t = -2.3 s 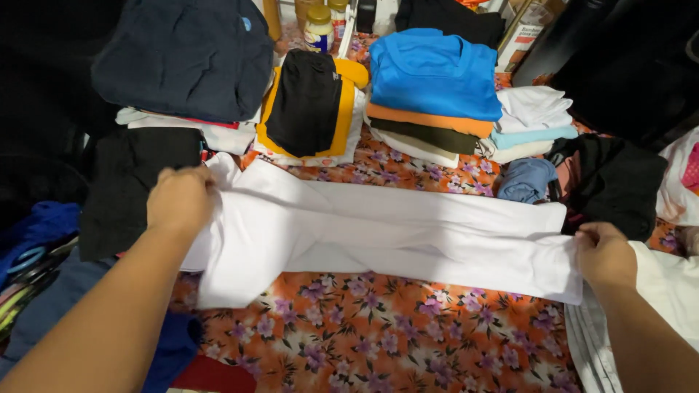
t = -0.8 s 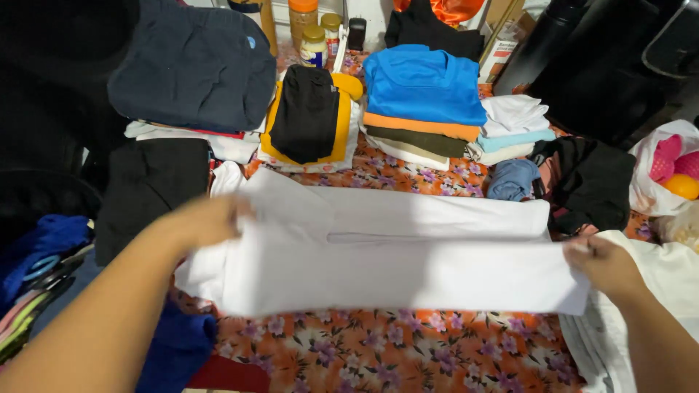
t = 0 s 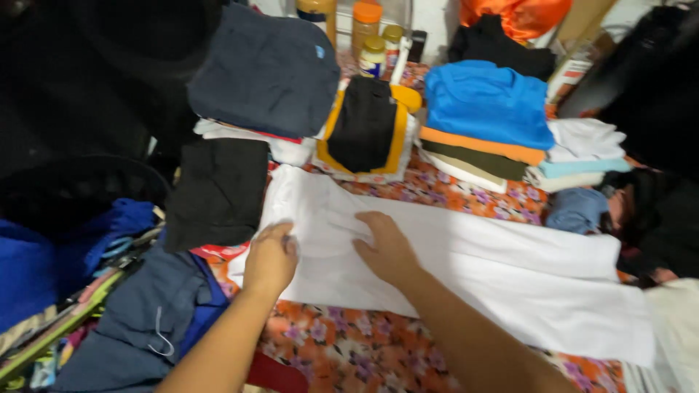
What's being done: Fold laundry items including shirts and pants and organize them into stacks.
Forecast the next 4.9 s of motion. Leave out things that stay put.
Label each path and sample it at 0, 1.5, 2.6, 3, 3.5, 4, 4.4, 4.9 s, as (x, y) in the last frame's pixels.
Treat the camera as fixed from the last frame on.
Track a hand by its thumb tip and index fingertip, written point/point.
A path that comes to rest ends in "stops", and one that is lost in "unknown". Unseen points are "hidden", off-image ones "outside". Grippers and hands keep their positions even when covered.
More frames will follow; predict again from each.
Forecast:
white shirt: (426, 262) (422, 254) (445, 269) (396, 266) (394, 259) (400, 272) stops
left hand: (296, 248)/(297, 234) (296, 252)/(277, 209) (388, 288)/(374, 237) (327, 222)/(356, 235) (360, 266)/(360, 251) (343, 268)/(338, 244) (325, 258)/(314, 230) (355, 252)/(340, 219)
right hand: (358, 242)/(362, 215) (491, 272)/(515, 250) (601, 279)/(580, 262) (468, 233)/(461, 203) (470, 277)/(476, 260) (489, 259)/(508, 241) (460, 264)/(482, 244) (446, 272)/(466, 247)

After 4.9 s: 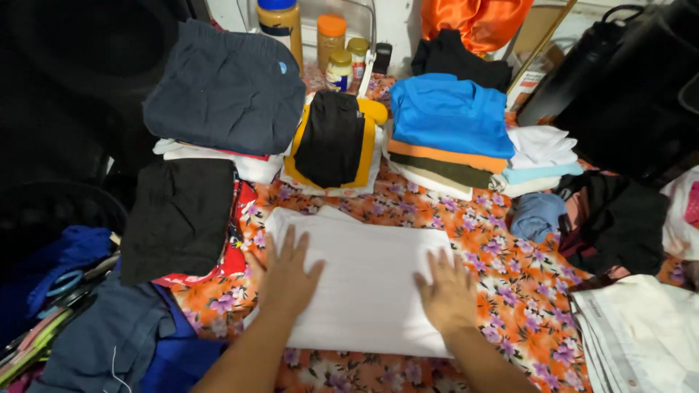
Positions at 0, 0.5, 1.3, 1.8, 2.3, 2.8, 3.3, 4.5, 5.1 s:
white shirt: (363, 284) (338, 272) (312, 271) (361, 192) (471, 66) (442, 115) (423, 99) stops
green and pink clip hanger: (55, 322) (55, 322) (55, 322) (55, 322) (55, 322) (55, 322) (55, 322) outside outside
royal blue garment: (55, 267) (55, 267) (55, 267) (55, 267) (55, 267) (55, 267) (55, 267) outside hidden
left hand: (323, 265)/(307, 232) (302, 265)/(319, 265) (278, 282)/(267, 251) (356, 188)/(377, 186) (425, 77)/(413, 75) (385, 124)/(374, 123) (96, 254)/(60, 216) outside outside
right hand: (416, 278)/(434, 251) (373, 285)/(362, 264) (332, 280)/(360, 252) (410, 228)/(430, 202) (531, 86)/(541, 70) (495, 128)/(531, 115) (218, 235)/(206, 218) (35, 281)/(36, 273) outside

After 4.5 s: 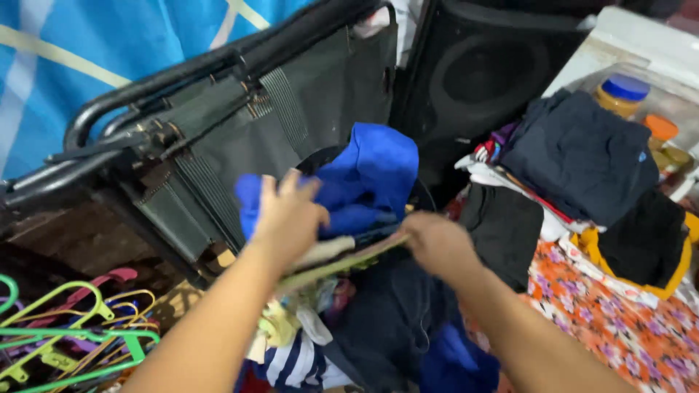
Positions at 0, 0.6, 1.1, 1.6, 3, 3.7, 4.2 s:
green and pink clip hanger: (344, 262) (390, 229) (400, 101) (412, 60) (414, 131) (416, 106) (416, 120)
pink patterned shorts: hidden (367, 273) (358, 255) (417, 194) (377, 298) stops
small gray garment: hidden hidden (442, 185) (505, 80) (456, 202) (455, 200) (448, 204)
white underwear with blue trim: hidden (363, 308) (286, 288) (366, 315) (281, 298) stops
yellow, pink and white garment: (286, 322) (286, 322) (246, 297) (289, 287) (245, 266) (249, 275) (241, 277)
royal blue garment: (349, 186) (397, 177) stops
dark navy garment: (388, 300) (388, 300) (461, 225) (517, 91) (456, 279) stops
left hand: (312, 239)/(327, 231) (360, 264)/(359, 226) (360, 99)/(365, 84) outside/(379, 10) (334, 137)/(345, 123) (344, 123)/(353, 112) (333, 139)/(345, 124)
right hand: (406, 237)/(406, 231) (419, 164)/(418, 169) (490, 87)/(497, 92) (406, 190)/(397, 170) (482, 140)/(499, 95) (464, 152)/(453, 122) (489, 132)/(482, 112)

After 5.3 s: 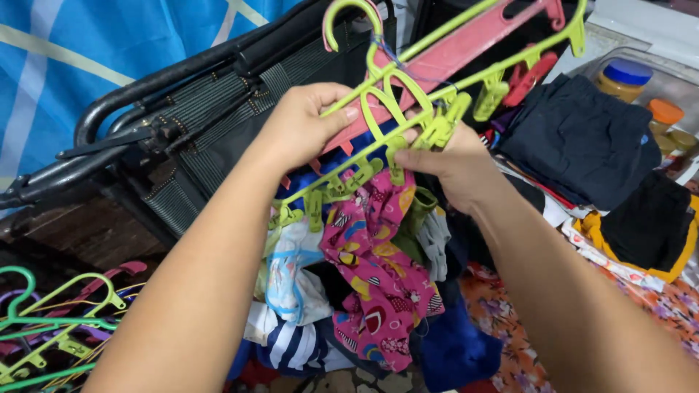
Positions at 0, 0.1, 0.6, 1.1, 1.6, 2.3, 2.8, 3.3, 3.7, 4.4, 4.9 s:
green and pink clip hanger: (410, 93) (409, 91) (440, 48) (475, 59) (472, 43) (468, 55) (468, 33) (486, 30) (474, 17) (376, 46) (339, 57)
pink patterned shorts: (377, 267) (378, 266) (404, 239) (424, 267) (393, 272) (428, 276) (425, 255) (400, 299) stops
white underwear with blue trim: (293, 278) (295, 278) (347, 223) (363, 229) (366, 227) (358, 233) (360, 203) (385, 183) (390, 195) stops
yellow, pink and white garment: (263, 267) (270, 264) (307, 245) (347, 257) (363, 255) (341, 257) (336, 241) (351, 233) (354, 226) (356, 210) (352, 250)
left hand: (360, 111)/(366, 104) (360, 110)/(366, 101) (402, 43)/(405, 26) (427, 64)/(431, 49) (425, 23)/outside (415, 71)/(415, 53) (424, 21)/outside (456, 6)/outside outside outside (299, 53)/(291, 32)
right hand: (405, 151)/(403, 110) (400, 149)/(404, 105) (437, 86)/(471, 18) (447, 126)/(458, 74) (404, 181)/(400, 181) (432, 126)/(418, 88) (421, 101)/(439, 49) (389, 142)/(392, 80) (379, 149)/(391, 88) (359, 169)/(365, 136) (331, 226)/(322, 194)

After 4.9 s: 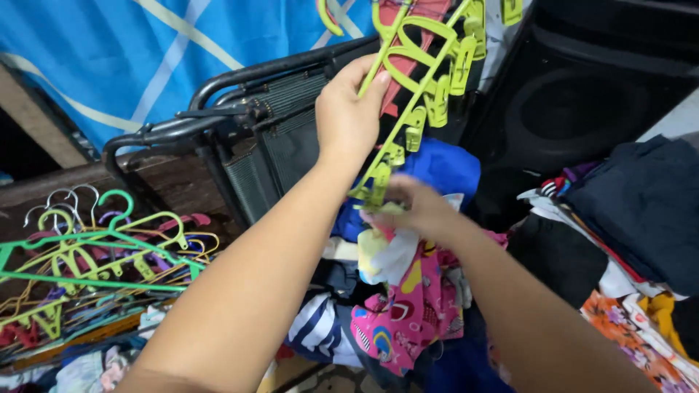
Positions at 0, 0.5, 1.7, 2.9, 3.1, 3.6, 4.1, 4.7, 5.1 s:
green and pink clip hanger: (417, 71) (414, 59) (91, 215) (136, 265) (136, 265) (136, 265) hidden hidden hidden
pink patterned shorts: (413, 306) (413, 306) (413, 306) (413, 306) (410, 289) (535, 244) outside outside outside
yellow, pink and white garment: (388, 249) (383, 223) (361, 218) (377, 226) (354, 215) stops
left hand: (385, 64)/(382, 45) outside (84, 215)/(92, 216) (354, 231)/(366, 204) (444, 264)/(452, 233) (600, 187)/(590, 148) outside outside outside
right hand: (374, 221)/(373, 192) (381, 158)/(389, 145) (233, 243)/(228, 213) (416, 211)/(427, 181) (464, 226)/(482, 200) (655, 202)/(677, 198) outside outside outside

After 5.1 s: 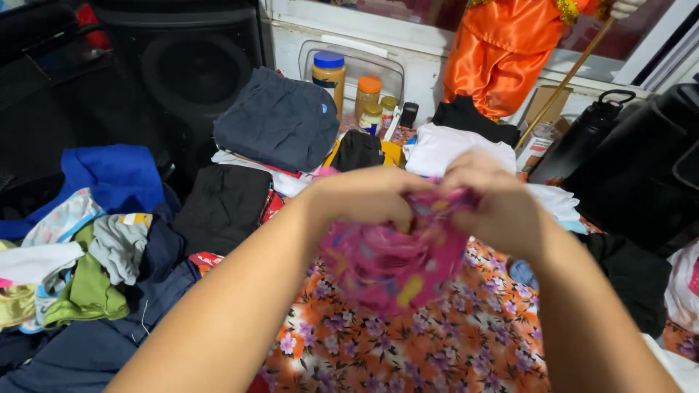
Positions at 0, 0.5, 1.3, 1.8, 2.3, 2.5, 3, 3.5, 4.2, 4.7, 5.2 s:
pink patterned shorts: (393, 251) (396, 281) (393, 217) (406, 225) (387, 293) (398, 299) (402, 304) (404, 303) (385, 277) (374, 265) (358, 282)
left hand: (405, 211)/(425, 196) (425, 198)/(439, 128) (317, 172)/(318, 177) (320, 244)/(327, 226) (335, 349)/(355, 346) (333, 369)/(346, 349) (343, 303)/(324, 288) (339, 385)/(385, 352) (365, 252)/(380, 264) (363, 286)/(346, 254) (348, 298)/(343, 271)
right hand: (457, 229)/(441, 213) (440, 205)/(432, 145) (494, 189)/(487, 179) (509, 218)/(508, 214) (454, 314)/(476, 292) (480, 307)/(491, 306) (475, 302)/(480, 284) (471, 324)/(494, 299) (413, 266)/(406, 245) (364, 285)/(378, 259) (370, 281)/(384, 253)

